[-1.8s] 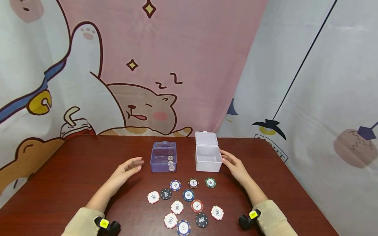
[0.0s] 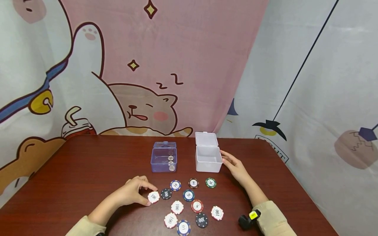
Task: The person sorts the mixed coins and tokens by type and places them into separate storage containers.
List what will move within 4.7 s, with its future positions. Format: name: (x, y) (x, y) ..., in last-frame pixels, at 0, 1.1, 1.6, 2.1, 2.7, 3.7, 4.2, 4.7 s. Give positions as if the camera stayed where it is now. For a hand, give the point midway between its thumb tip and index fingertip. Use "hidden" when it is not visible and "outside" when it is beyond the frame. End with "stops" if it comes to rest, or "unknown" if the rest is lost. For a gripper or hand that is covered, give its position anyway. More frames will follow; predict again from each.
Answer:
white and red 100 poker chip: (154, 197) (157, 192) (165, 187) (176, 181) (185, 174) (200, 155) (202, 152) (202, 152)
left hand: (158, 199) (161, 195) (169, 190) (181, 184) (190, 177) (204, 158) (207, 154) (206, 153)

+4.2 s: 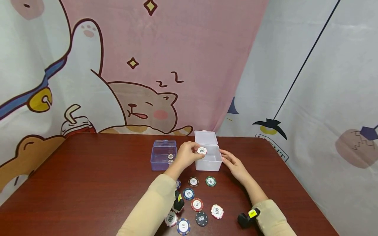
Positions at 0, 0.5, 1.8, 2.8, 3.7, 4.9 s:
white and red 100 poker chip: (202, 151) (202, 151) (208, 159) stops
left hand: (207, 153) (206, 152) (207, 161) (201, 180) (201, 185) (201, 180)

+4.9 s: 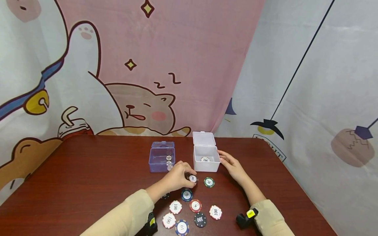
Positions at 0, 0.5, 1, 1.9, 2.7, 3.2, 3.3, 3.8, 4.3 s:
brown poker chip: (193, 178) (197, 167) (199, 157) (202, 153) (200, 157) stops
left hand: (200, 181) (204, 169) (206, 158) (209, 153) (209, 152) (206, 149) (205, 149) (202, 156) (194, 165)

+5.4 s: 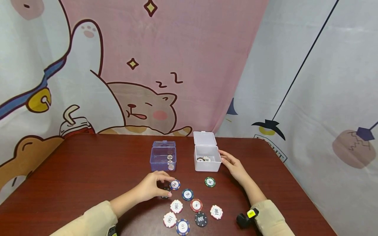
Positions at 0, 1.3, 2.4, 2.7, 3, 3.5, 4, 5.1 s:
black 100 poker chip: (165, 193) (165, 194) (176, 181) (182, 175) (191, 167) (198, 157) (200, 152) (201, 152)
left hand: (178, 188) (171, 197) (183, 183) (189, 176) (198, 169) (204, 159) (207, 152) (208, 151)

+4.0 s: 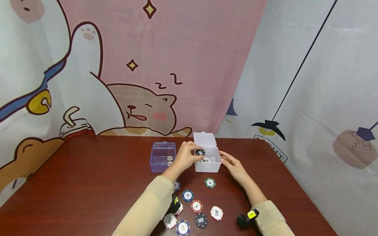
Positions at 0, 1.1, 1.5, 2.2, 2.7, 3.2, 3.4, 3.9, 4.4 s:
left hand: (207, 153) (208, 152) (208, 151) (214, 160) (215, 169) (217, 180) (217, 181) stops

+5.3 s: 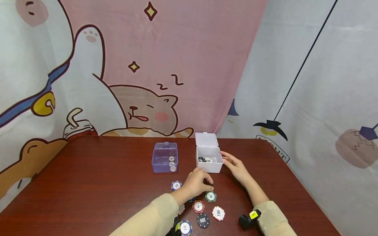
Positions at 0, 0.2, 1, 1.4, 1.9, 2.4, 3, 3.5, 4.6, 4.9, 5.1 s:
green poker chip: (211, 196) (209, 203) (209, 203) (210, 202) (209, 196) (210, 181) (207, 162) (206, 155) hidden hidden hidden
left hand: (218, 188) (220, 188) (216, 206) (216, 206) (215, 200) (216, 183) (214, 163) (212, 155) (212, 153) (212, 150) (212, 149)

